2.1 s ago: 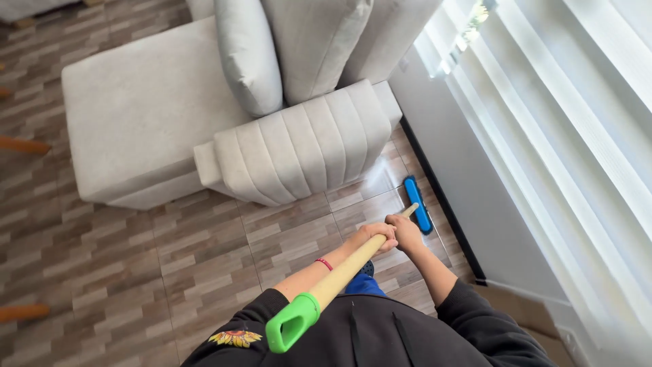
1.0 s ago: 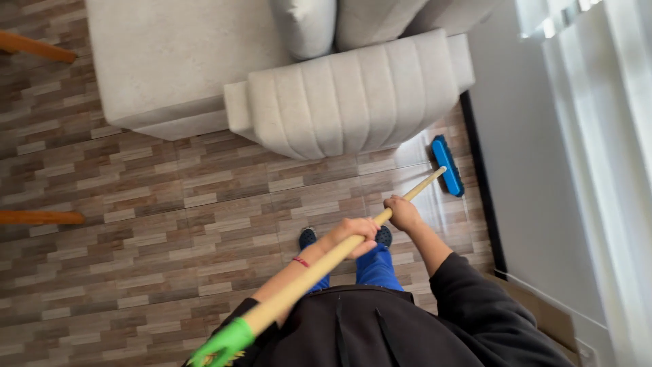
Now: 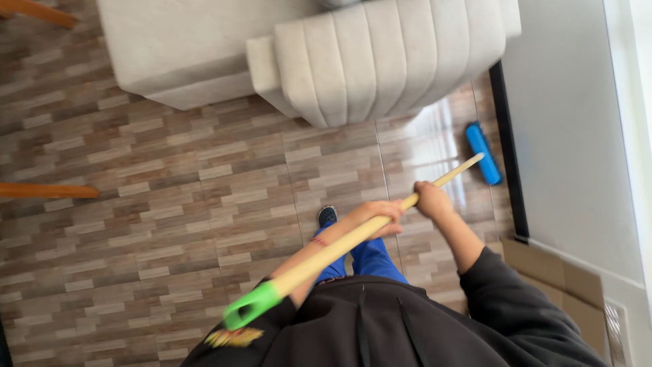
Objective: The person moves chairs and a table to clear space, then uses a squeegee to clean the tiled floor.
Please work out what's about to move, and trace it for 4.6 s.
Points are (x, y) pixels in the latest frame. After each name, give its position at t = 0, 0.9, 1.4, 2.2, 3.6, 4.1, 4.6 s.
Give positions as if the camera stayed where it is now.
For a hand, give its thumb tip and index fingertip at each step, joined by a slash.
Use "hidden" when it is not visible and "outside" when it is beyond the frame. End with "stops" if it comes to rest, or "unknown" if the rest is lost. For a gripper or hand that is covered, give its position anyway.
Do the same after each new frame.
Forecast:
blue-headed broom with wooden handle and green cap: (409, 202) (309, 258) (420, 266) (337, 345) outside outside outside
left hand: (399, 233)/(394, 222) (298, 305)/(285, 303) (416, 303)/(413, 292) outside outside outside outside
right hand: (413, 198)/(414, 194) (315, 246)/(316, 241) (420, 254)/(421, 248) (337, 318)/(339, 311) (340, 363)/(339, 356) (309, 353)/(310, 348) outside

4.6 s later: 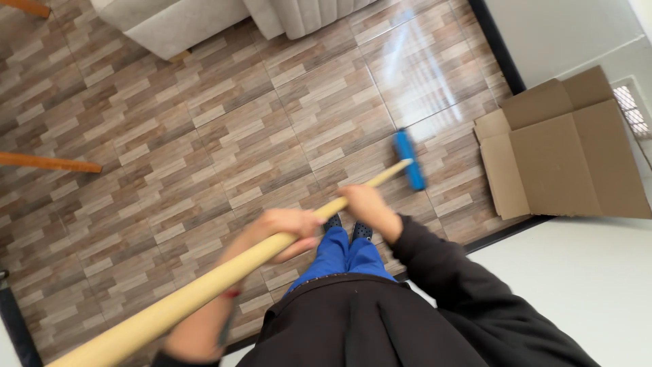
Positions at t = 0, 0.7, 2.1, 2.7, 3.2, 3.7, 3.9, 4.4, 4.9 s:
blue-headed broom with wooden handle and green cap: (335, 206) (309, 242) (330, 263) (373, 289) (340, 283) (211, 253) (185, 241) (245, 155) (171, 98)
left hand: (315, 243)/(305, 242) (315, 289)/(306, 283) (316, 315)/(307, 308) (356, 332)/(351, 323) (316, 334)/(306, 328) (146, 306)/(135, 294) (102, 298)/(94, 288) (173, 175)/(177, 164) (73, 102)/(67, 97)
right hand: (343, 204)/(341, 199) (305, 239)/(305, 234) (331, 253)/(334, 250) (366, 273)/(379, 277) (347, 269)/(348, 263) (241, 243)/(239, 241) (222, 235)/(221, 231) (278, 162)/(277, 157) (217, 115)/(216, 109)

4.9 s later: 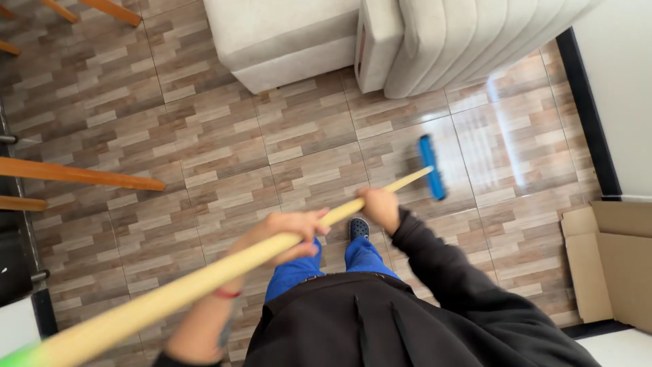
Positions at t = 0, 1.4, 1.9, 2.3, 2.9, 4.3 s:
blue-headed broom with wooden handle and green cap: (350, 208) (177, 135) (156, 147) (172, 154) (41, 179) (26, 223)
left hand: (315, 252)/(305, 242) (118, 154)/(111, 149) (60, 170)/(54, 168) (112, 180)/(106, 177) outside outside
right hand: (358, 204)/(358, 198) (212, 143)/(211, 140) (201, 160)/(200, 154) (212, 157)/(208, 154) (102, 177)/(101, 175) (90, 218)/(96, 210)

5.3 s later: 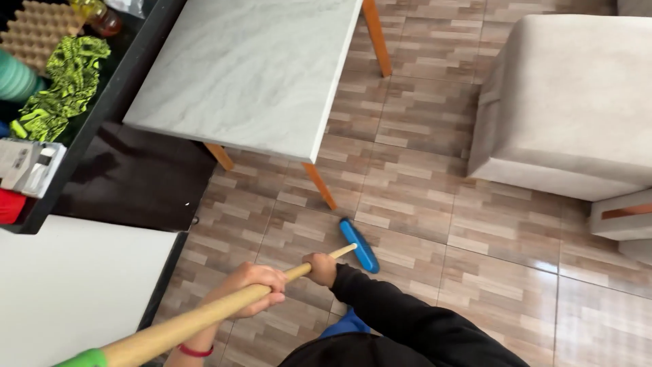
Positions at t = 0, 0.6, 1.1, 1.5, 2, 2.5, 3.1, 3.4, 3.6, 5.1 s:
blue-headed broom with wooden handle and green cap: (301, 270) (474, 307) (427, 313) (294, 317) outside outside outside outside outside outside
left hand: (281, 304)/(277, 298) (457, 329)/(457, 321) (403, 343)/(405, 331) outside outside outside outside outside outside outside
right hand: (302, 272)/(307, 267) (465, 306)/(472, 302) (424, 311)/(425, 304) (274, 309)/(288, 310) (461, 359)/(461, 355) outside/(442, 360) outside outside outside outside

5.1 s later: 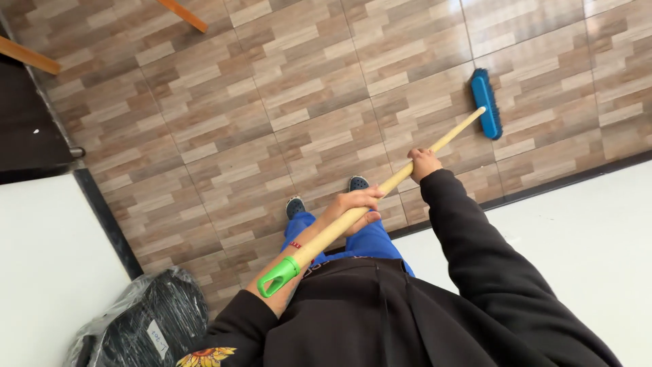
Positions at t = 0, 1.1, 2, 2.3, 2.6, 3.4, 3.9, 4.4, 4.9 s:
blue-headed broom with wooden handle and green cap: (401, 174) (373, 180) (268, 220) (174, 255) (299, 222) outside outside outside (514, 260)
left hand: (375, 221)/(374, 210) (339, 229)/(336, 226) outside/(132, 329) outside outside/(124, 352) outside outside outside (457, 324)/(450, 324)
right hand: (409, 168)/(410, 158) (379, 174)/(379, 169) (278, 202)/(282, 199) (199, 231)/(207, 227) (303, 186)/(315, 189) (596, 121)/(594, 135) outside (570, 214)/(569, 208) (468, 244)/(468, 243)

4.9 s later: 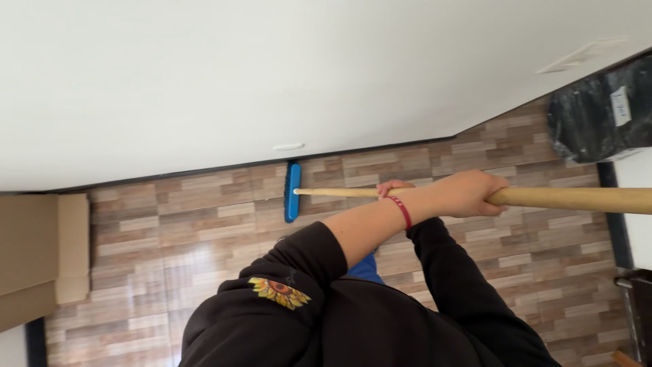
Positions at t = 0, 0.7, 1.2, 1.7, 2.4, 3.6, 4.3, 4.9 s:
blue-headed broom with wooden handle and green cap: (372, 193) (382, 176) (533, 167) (572, 165) outside outside outside outside
left hand: (506, 212)/(498, 202) (502, 163)/(490, 159) outside outside outside outside outside outside
right hand: (383, 197)/(384, 197) (379, 176)/(377, 177) (520, 169)/(516, 168) (546, 162)/(542, 163) outside (625, 214)/(622, 214) (615, 271)/(617, 268) outside

